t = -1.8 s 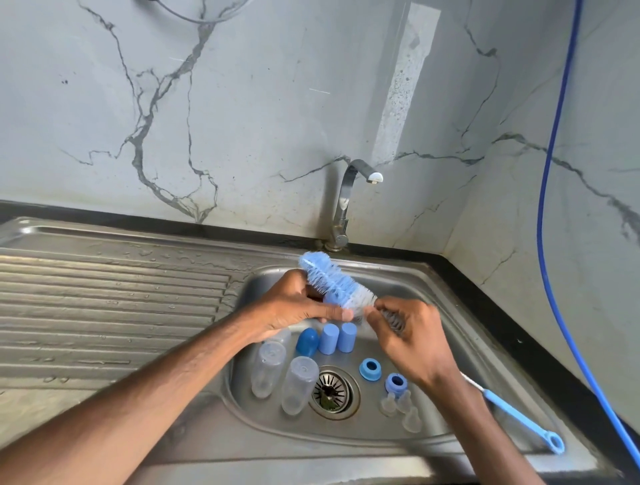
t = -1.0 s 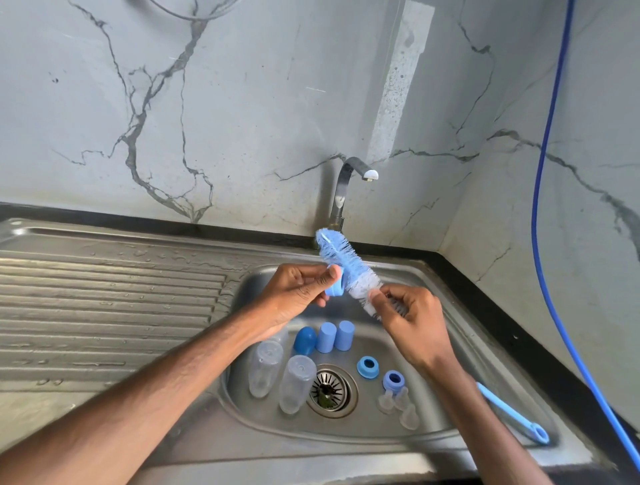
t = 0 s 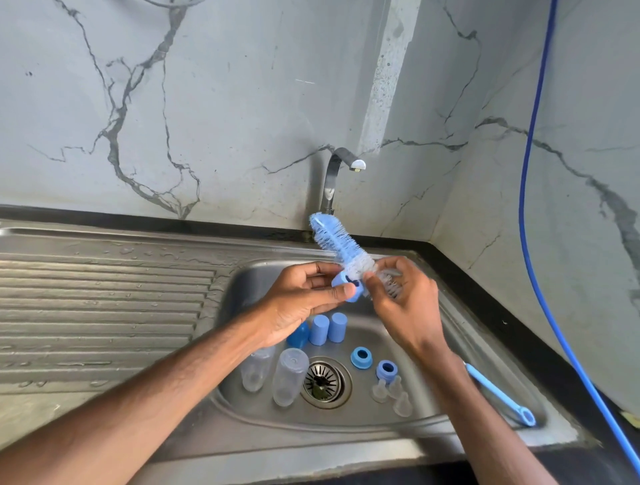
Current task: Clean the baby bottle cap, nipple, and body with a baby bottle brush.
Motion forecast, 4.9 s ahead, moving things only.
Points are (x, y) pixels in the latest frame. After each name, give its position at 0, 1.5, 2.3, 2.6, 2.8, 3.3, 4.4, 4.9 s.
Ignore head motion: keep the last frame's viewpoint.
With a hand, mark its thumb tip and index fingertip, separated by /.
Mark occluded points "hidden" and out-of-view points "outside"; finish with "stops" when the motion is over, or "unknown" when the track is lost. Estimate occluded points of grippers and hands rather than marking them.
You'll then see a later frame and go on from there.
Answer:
blue and white bottle brush: (360, 265) (346, 264) (358, 268) (354, 269) (364, 268) (387, 280) (401, 278) (398, 280)
periwinkle blue bottle collar ring: (347, 285) (345, 288) (338, 273) (340, 277) (351, 283) (351, 321) (378, 353) (378, 355)
left hand: (350, 292)/(347, 275) (359, 290)/(351, 281) (336, 270)/(337, 260) (339, 278)/(343, 266) (344, 283)/(348, 270) (363, 321)/(361, 308) (382, 343)/(381, 339) (383, 370)/(396, 361)
right hand: (369, 275)/(374, 274) (364, 272)/(354, 268) (377, 268)/(365, 267) (375, 273)/(367, 276) (383, 270)/(381, 287) (413, 291)/(411, 302) (427, 283)/(421, 294) (424, 289)/(414, 297)

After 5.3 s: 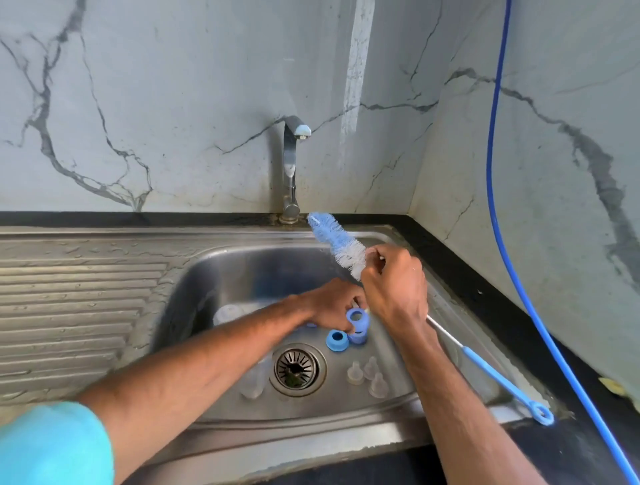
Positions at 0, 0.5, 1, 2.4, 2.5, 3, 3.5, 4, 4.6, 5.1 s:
blue and white bottle brush: (351, 255) (305, 280) (296, 288) (271, 279) (267, 280) (280, 276) (278, 277) (262, 280) (285, 278) (271, 282)
periwinkle blue bottle collar ring: (357, 319) (247, 270) (250, 268) (256, 251) (251, 251) (253, 249) (260, 248) (236, 251) (265, 257) (261, 261)
left hand: (352, 333)/(358, 313) (248, 264)/(254, 264) (252, 258)/(255, 267) (241, 239)/(266, 255) (235, 237)/(263, 254) (238, 238)/(259, 250) (251, 237)/(272, 253) (219, 238)/(242, 246) (257, 243)/(272, 256) (245, 243)/(260, 256)
right hand: (378, 258)/(372, 272) (305, 286)/(321, 281) (303, 296)/(310, 285) (286, 286)/(295, 300) (279, 289)/(289, 299) (296, 287)/(298, 299) (292, 285)/(285, 305) (278, 297)/(285, 305) (299, 286)/(306, 298) (284, 290)/(296, 309)

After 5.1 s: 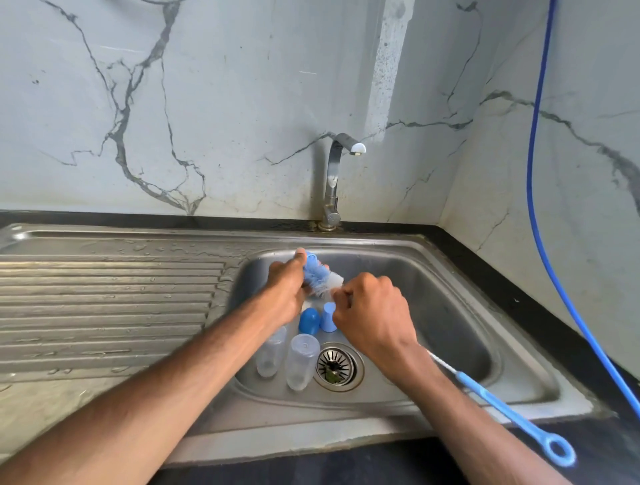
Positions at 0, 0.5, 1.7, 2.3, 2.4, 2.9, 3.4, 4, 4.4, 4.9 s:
blue and white bottle brush: (331, 283) (375, 260) (359, 259) (364, 249) (366, 249) (369, 250) (372, 246) (373, 249) (355, 258) (358, 259)
periwinkle blue bottle collar ring: (312, 265) (322, 258) (333, 251) (350, 261) (356, 264) (354, 268) (357, 263) (346, 252) (335, 256) (345, 268)
left hand: (298, 248)/(310, 261) (334, 267)/(325, 257) (341, 257)/(342, 249) (350, 282)/(350, 256) (355, 284)/(353, 260) (352, 287)/(353, 257) (352, 279)/(359, 257) (343, 260)/(348, 247) (342, 264)/(342, 249) (350, 275)/(348, 258)
right hand: (341, 291)/(354, 308) (386, 268)/(391, 287) (370, 264)/(372, 285) (372, 253)/(375, 267) (375, 254)/(379, 270) (379, 253)/(385, 270) (380, 252)/(388, 270) (378, 250)/(384, 266) (364, 261)/(370, 277) (366, 263)/(376, 280)

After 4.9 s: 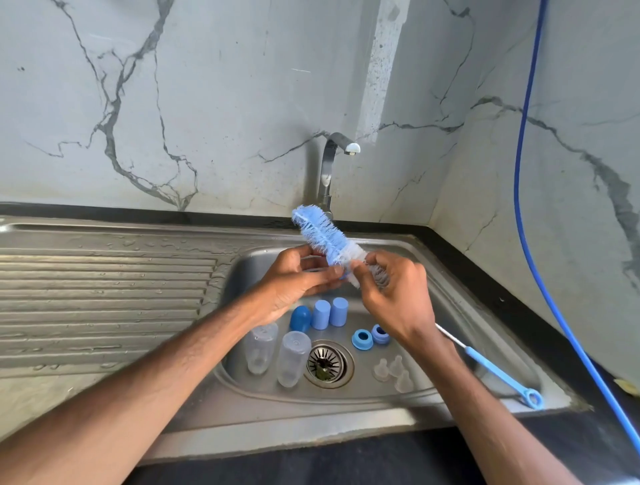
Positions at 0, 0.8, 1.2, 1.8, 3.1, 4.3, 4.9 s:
blue and white bottle brush: (351, 257) (384, 262) (395, 259) (392, 261) (378, 271) (353, 267) (352, 256)
periwinkle blue bottle collar ring: (338, 265) (356, 317) (396, 327) (390, 351) (384, 349) stops
clear silicone bottle nipple: (381, 370) (381, 370) (381, 370) (381, 370) (363, 344) (292, 246) (292, 241)
left hand: (343, 272)/(341, 256) (363, 331)/(367, 315) (394, 335)/(397, 325) (382, 346)/(388, 335) (360, 342)/(360, 338) (290, 244)/(298, 248) (292, 234)/(297, 243)
right hand: (359, 261)/(368, 278) (393, 264)/(397, 273) (405, 261)/(406, 266) (399, 263)/(401, 275) (388, 273)/(392, 284) (368, 265)/(366, 266) (364, 275)/(364, 259)

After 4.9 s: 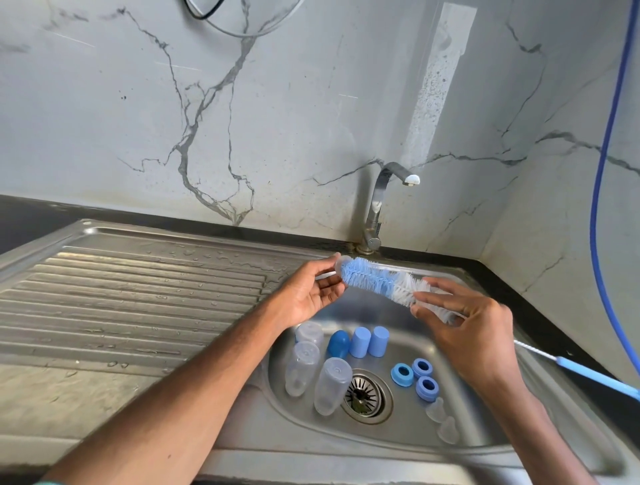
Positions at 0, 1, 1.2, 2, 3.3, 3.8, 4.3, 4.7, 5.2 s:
blue and white bottle brush: (406, 289) (407, 311) (392, 306) (423, 306) (397, 308) (417, 316) (413, 322) (425, 322) (429, 316)
clear silicone bottle nipple: (343, 266) (360, 268) (342, 269) (363, 266) (348, 279) (372, 273) (373, 274) (347, 271) (382, 303)
left hand: (344, 259)/(346, 268) (358, 266)/(362, 262) (346, 260)/(341, 265) (360, 259)/(371, 259) (356, 264)/(347, 277) (365, 268)/(374, 263) (368, 271)/(376, 264) (347, 263)/(357, 260) (390, 315)/(385, 302)
right hand: (418, 310)/(419, 293) (423, 293)/(429, 328) (385, 344)/(405, 303) (439, 290)/(439, 334) (393, 321)/(400, 296) (429, 304)/(409, 322) (412, 298)/(407, 322) (420, 293)/(417, 320) (423, 286)/(424, 306)

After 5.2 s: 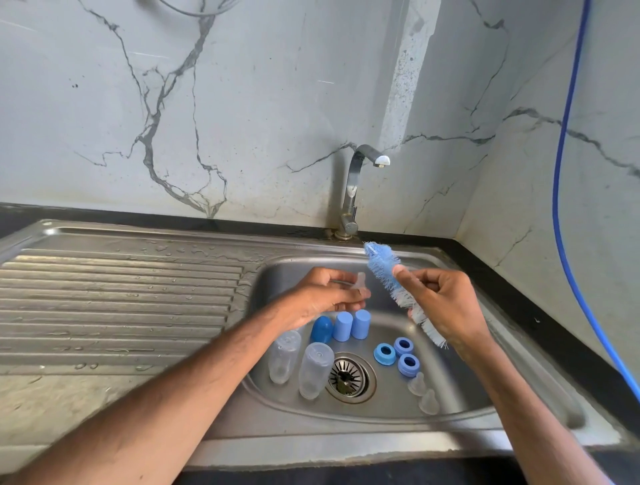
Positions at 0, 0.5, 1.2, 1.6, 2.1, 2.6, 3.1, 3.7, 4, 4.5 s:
blue and white bottle brush: (403, 294) (417, 289) (422, 284) (403, 281) (382, 284) (411, 269) (414, 270) (404, 271) (408, 276) (425, 290)
clear silicone bottle nipple: (359, 285) (390, 303) (391, 291) (362, 277) (369, 272) (377, 267) (376, 273) (380, 284) (375, 278) (393, 278)
left hand: (367, 296)/(362, 285) (396, 320)/(390, 290) (389, 295)/(384, 286) (362, 282)/(361, 281) (368, 286)/(374, 279) (368, 278)/(371, 275) (371, 282)/(374, 280) (372, 287)/(373, 279) (369, 279)/(372, 273) (382, 276)/(380, 279)
right hand: (396, 265)/(398, 285) (391, 289)/(410, 301) (401, 268)/(416, 301) (396, 281)/(397, 269) (373, 290)/(374, 272) (406, 269)/(409, 258) (407, 266)/(411, 256) (396, 274)/(398, 266) (397, 275)/(398, 273) (424, 270)/(426, 290)

